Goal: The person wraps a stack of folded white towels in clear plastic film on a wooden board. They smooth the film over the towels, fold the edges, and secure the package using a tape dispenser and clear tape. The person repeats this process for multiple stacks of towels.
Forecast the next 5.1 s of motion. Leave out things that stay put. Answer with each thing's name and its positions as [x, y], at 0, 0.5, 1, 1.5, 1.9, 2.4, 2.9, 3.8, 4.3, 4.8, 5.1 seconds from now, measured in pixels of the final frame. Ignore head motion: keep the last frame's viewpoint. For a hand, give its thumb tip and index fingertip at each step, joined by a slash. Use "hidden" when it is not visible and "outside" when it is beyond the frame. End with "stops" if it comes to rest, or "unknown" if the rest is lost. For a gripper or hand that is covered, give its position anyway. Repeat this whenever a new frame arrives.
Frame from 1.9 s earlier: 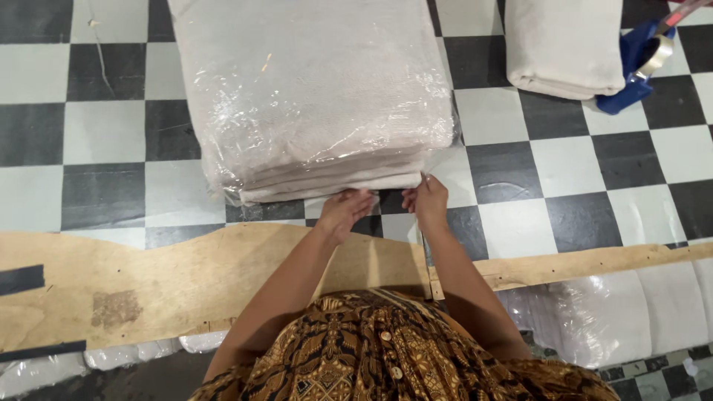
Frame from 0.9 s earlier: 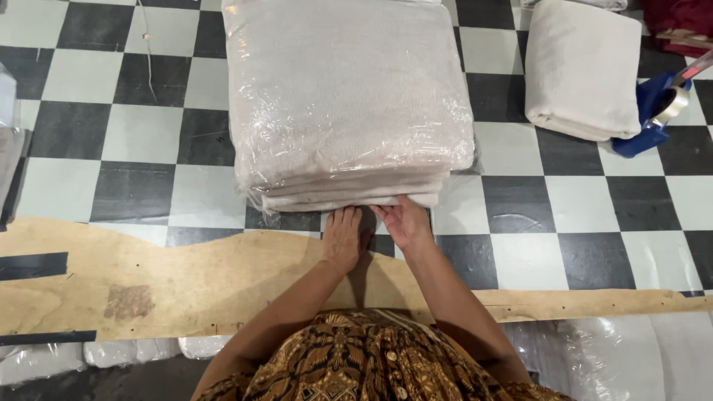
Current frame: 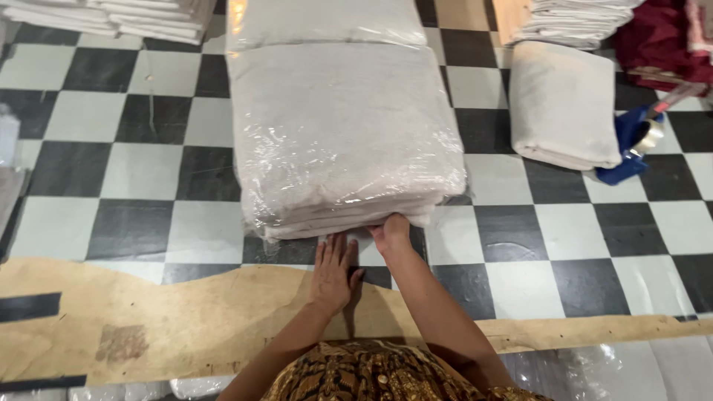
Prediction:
blue tape dispenser: [632, 144] [632, 144] [641, 112] [616, 176] [523, 222] [461, 192] [470, 203] stops
pink and clear utility knife: [672, 99] [672, 99] [682, 57] [664, 127] [559, 176] [486, 147] [493, 154] stops
left hand: [361, 271]/[351, 239] [350, 259]/[341, 231] [356, 272]/[346, 247] [361, 264]/[351, 237] [361, 255]/[353, 230] [359, 230]/[356, 200] [309, 192]/[316, 187] [357, 183]/[377, 165] [361, 189]/[373, 161] [324, 268]/[326, 255] [290, 225]/[276, 219]
right hand: [388, 210]/[379, 202] [549, 174]/[552, 173] [623, 136]/[650, 142] [604, 202]/[627, 208] [509, 248]/[535, 250] [438, 198]/[491, 178] [428, 185]/[422, 172] [334, 164]/[340, 146] [352, 180]/[361, 154] [348, 227]/[350, 212] [337, 214]/[335, 213]

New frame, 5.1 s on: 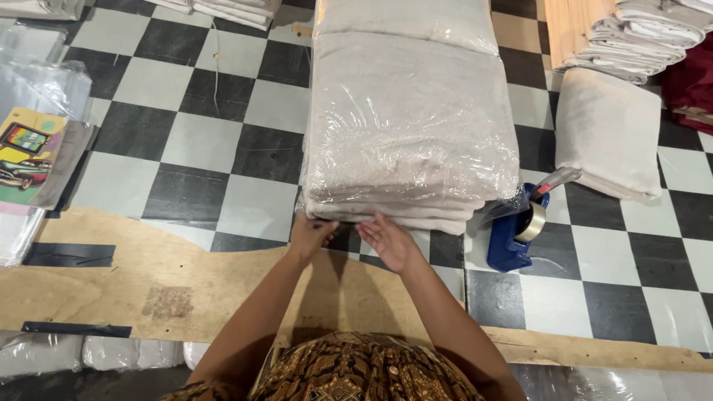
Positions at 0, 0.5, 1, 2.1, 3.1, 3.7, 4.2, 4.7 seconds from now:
blue tape dispenser: [518, 228] [518, 228] [518, 228] [530, 203] [528, 202] [569, 219] stops
pink and clear utility knife: [554, 182] [554, 182] [554, 182] [626, 179] [571, 190] [503, 252] [518, 256] [521, 256]
strip of clear tape: hidden hidden hidden hidden hidden [479, 245] [467, 281] [447, 301]
left hand: [330, 221]/[317, 213] [340, 236]/[348, 241] [415, 281]/[415, 261] [498, 243]/[477, 216] [503, 215]/[485, 214] [491, 258]/[480, 260] [449, 320]/[444, 329] [401, 347]/[400, 357]
right hand: [379, 216]/[374, 216] [379, 205]/[372, 204] [463, 241]/[464, 235] [576, 185]/[576, 183] [533, 198]/[539, 195] [483, 250]/[475, 247] [498, 244]/[494, 243] [501, 243]/[498, 239]

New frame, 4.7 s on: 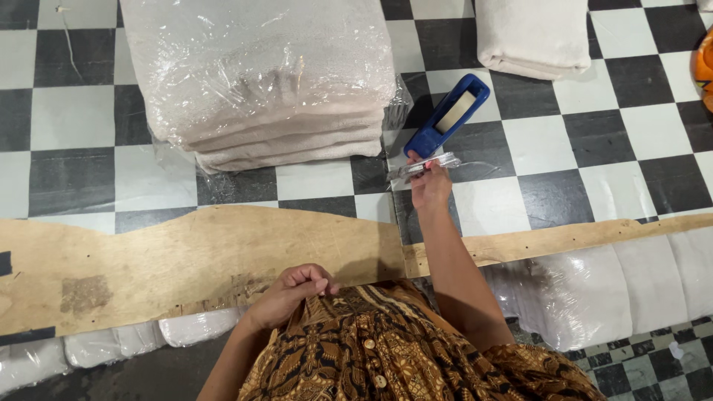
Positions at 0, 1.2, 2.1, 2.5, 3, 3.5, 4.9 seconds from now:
pink and clear utility knife: [426, 167] [507, 138] [515, 57] [511, 68] stops
strip of clear tape: [368, 228] [356, 240] [350, 251] [359, 229] [341, 198] [358, 199] [311, 210]
left hand: [325, 281]/[326, 291] [309, 295]/[303, 304] [303, 292]/[284, 303] [316, 244]/[301, 257] [281, 213]/[266, 234] [247, 269]/[234, 285] [221, 314]/[225, 311]
right hand: [433, 161]/[429, 157] [498, 137]/[503, 133] [504, 58]/[518, 52] [434, 193]/[430, 201] [431, 190]/[391, 188] [444, 158]/[442, 156] [402, 121]/[401, 110]

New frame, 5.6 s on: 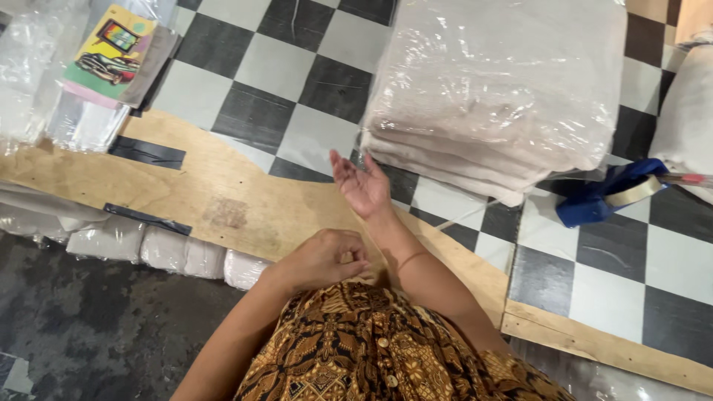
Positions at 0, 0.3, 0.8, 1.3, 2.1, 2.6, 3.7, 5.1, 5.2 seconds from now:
strip of clear tape: [457, 219] [446, 212] [450, 184] [450, 165] [476, 156] hidden hidden hidden hidden
left hand: [370, 269]/[359, 267] [357, 249]/[352, 245] [359, 199]/[351, 197] [368, 152]/[363, 147] [391, 104]/[385, 97] [434, 146]/[448, 80] [506, 171]/[549, 145] [465, 193]/[516, 192] [450, 217]/[491, 208]
right hand: [366, 155]/[345, 156] [363, 140]/[359, 135] [394, 160]/[396, 170] [411, 172]/[414, 185] [439, 198]/[433, 208] [603, 143]/[628, 121] [457, 197]/[473, 184] [566, 157]/[595, 126] [559, 170]/[587, 142]

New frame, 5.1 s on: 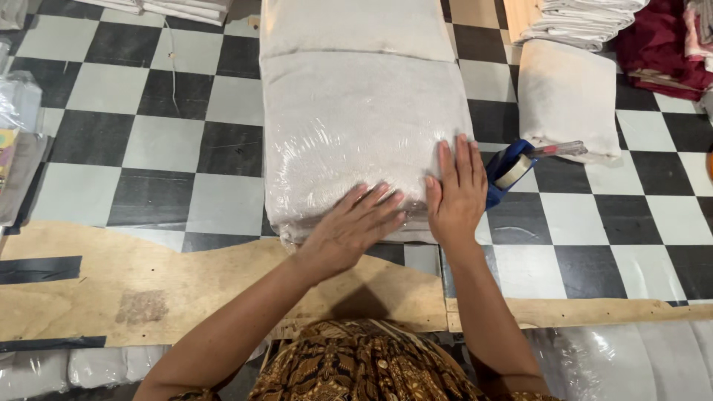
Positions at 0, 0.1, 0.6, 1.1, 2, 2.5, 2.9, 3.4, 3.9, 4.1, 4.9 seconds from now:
blue tape dispenser: [507, 173] [507, 173] [507, 173] [501, 147] [508, 163] stops
pink and clear utility knife: [557, 149] [557, 149] [557, 149] [580, 131] [484, 204] [486, 204] [487, 202] [485, 199] [486, 199] [487, 201] [556, 195]
strip of clear tape: hidden hidden hidden hidden [459, 227] [447, 247] [441, 255] [438, 256] [435, 257] [430, 256] [420, 277]
left hand: [361, 227]/[404, 213] [359, 250]/[392, 231] [421, 283]/[426, 243] [478, 171]/[465, 170] [444, 248]/[440, 256] [422, 288]/[420, 297] [411, 305]/[412, 314] [402, 314]/[400, 326] [395, 320]/[393, 332] [388, 313]/[387, 325] [378, 318]/[373, 330]
right hand: [432, 173]/[444, 142] [430, 186]/[443, 156] [532, 150]/[548, 149] [565, 134]/[563, 135] [482, 200]/[479, 202] [484, 199]/[482, 200] [483, 197]/[482, 199] [484, 191]/[481, 194] [485, 194]/[482, 196] [485, 195]/[483, 196] [539, 188]/[545, 183]

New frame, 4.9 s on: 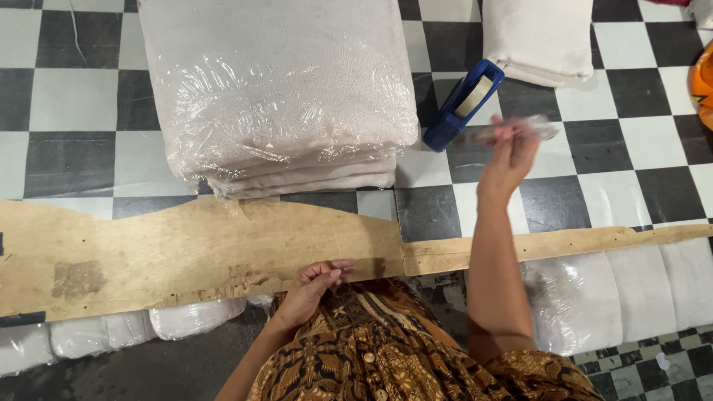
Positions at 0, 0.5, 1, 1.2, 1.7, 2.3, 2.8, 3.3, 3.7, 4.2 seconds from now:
pink and clear utility knife: [513, 131] [520, 85] [503, 54] stops
strip of clear tape: [381, 228] [372, 235] [395, 228] [428, 230] [428, 211] [440, 217] [440, 219] [453, 216] [500, 247] [502, 270]
left hand: [337, 271]/[332, 283] [342, 284]/[332, 293] [390, 291]/[357, 292] [433, 297]/[403, 290] [466, 292]/[445, 288] [498, 321]/[502, 282] [506, 322]/[505, 267] [524, 316]/[517, 262] [531, 302]/[518, 258] [507, 298]/[487, 292]
right hand: [505, 129]/[511, 123] [513, 88]/[516, 80] [484, 127]/[486, 128] [431, 183]/[422, 191] [405, 183]/[405, 187] [499, 271]/[504, 262] [507, 287]/[510, 261] [509, 290]/[537, 256] [523, 270]/[532, 261] [528, 285]/[527, 278]

